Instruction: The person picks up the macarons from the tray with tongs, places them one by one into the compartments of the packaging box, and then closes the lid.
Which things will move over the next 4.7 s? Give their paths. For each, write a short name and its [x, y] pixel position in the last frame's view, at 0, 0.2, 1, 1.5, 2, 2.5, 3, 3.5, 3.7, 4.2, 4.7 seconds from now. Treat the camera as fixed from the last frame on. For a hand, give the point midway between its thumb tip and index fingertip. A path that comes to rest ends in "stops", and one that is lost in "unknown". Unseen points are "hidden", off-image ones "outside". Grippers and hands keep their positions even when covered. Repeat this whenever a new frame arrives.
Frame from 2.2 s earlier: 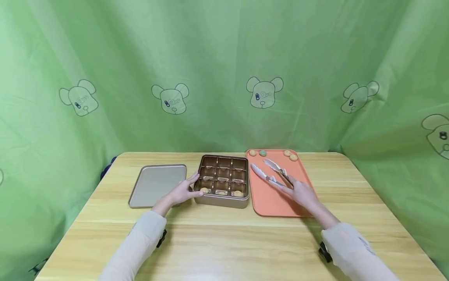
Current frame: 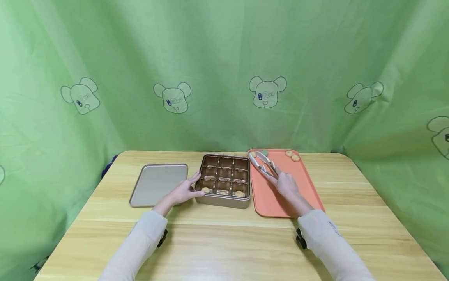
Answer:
metal tongs with white tips: [266, 166] [267, 168] [279, 176] [274, 181] [277, 182] [283, 181] [303, 176] [307, 171] stops
yellow macaron: [253, 155] [254, 156] [252, 161] [243, 172] [238, 180] stops
right hand: [282, 174] [284, 176] [300, 181] [296, 186] [298, 186] [304, 186] [323, 180] [327, 176] [325, 175] stops

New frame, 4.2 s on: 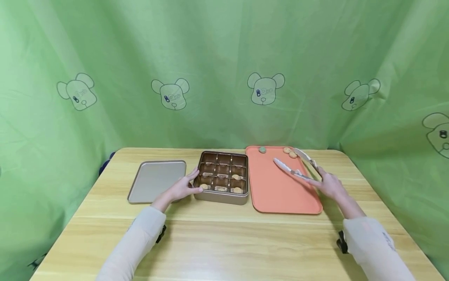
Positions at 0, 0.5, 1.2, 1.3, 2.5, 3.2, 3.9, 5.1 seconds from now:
metal tongs with white tips: [303, 167] [304, 166] [300, 167] [300, 167] [305, 170] [287, 172] [260, 171] [237, 172]
yellow macaron: [293, 155] [292, 155] [288, 157] [288, 157] [285, 157] [259, 159] [232, 159] [210, 164]
right hand: [321, 172] [320, 170] [317, 171] [317, 172] [323, 175] [308, 178] [281, 175] [259, 176]

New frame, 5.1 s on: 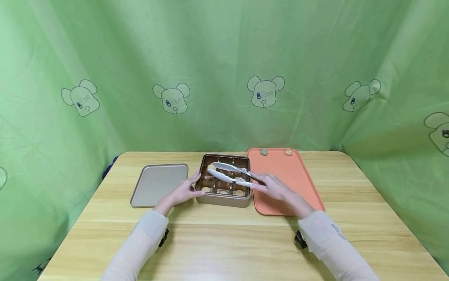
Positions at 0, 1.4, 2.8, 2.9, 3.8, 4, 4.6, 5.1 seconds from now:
metal tongs with white tips: [239, 175] [265, 166] [293, 166] [295, 167] [300, 164] [300, 164] [299, 164] [295, 167]
yellow macaron: [212, 167] [208, 177] stops
yellow macaron: [288, 152] [288, 152] [288, 152] [288, 152] [289, 152] [289, 152] [285, 151] [276, 152]
right hand: [260, 178] [283, 171] [308, 171] [311, 172] stops

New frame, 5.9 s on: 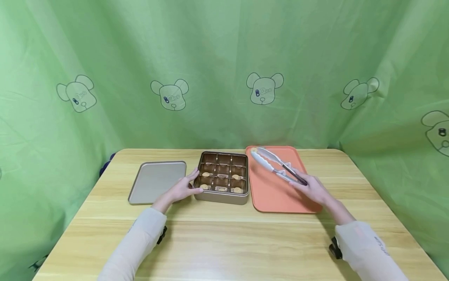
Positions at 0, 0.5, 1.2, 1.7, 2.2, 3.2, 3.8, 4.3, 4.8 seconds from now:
metal tongs with white tips: [281, 167] [265, 172] [257, 174] [256, 175] [261, 173] [280, 164] stops
yellow macaron: [254, 150] [235, 158] [227, 162] [222, 175] stops
right hand: [301, 175] [285, 176] [278, 178] [275, 177] [279, 176] [296, 170] stops

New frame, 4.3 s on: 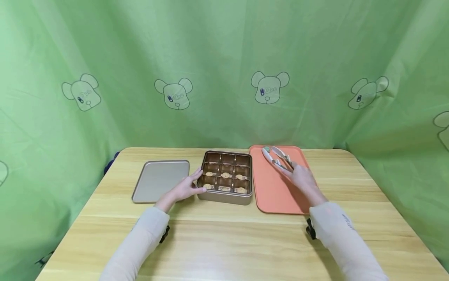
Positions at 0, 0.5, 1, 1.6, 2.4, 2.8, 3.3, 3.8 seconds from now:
metal tongs with white tips: [281, 160] [283, 161] [293, 163] [287, 165] [276, 168] [272, 170] [277, 165] [283, 168]
green macaron: [267, 149] [268, 150] [276, 149] [266, 150] [251, 151] [247, 155] [241, 165] [241, 165]
right hand: [297, 169] [299, 169] [311, 168] [305, 172] [295, 174] [292, 175] [296, 171] [301, 174]

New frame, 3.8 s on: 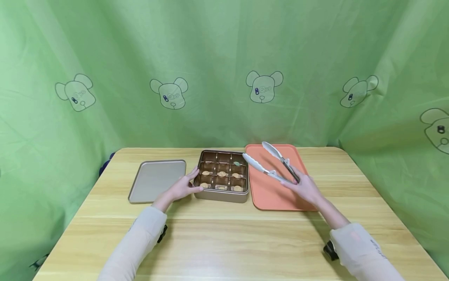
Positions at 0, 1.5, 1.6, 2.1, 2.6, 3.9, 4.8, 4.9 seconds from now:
metal tongs with white tips: [278, 166] [318, 168] [318, 168] [326, 168] [332, 174] [334, 179] stops
right hand: [296, 171] [331, 178] [331, 178] [341, 178] [347, 186] [348, 186] [345, 186] [343, 185]

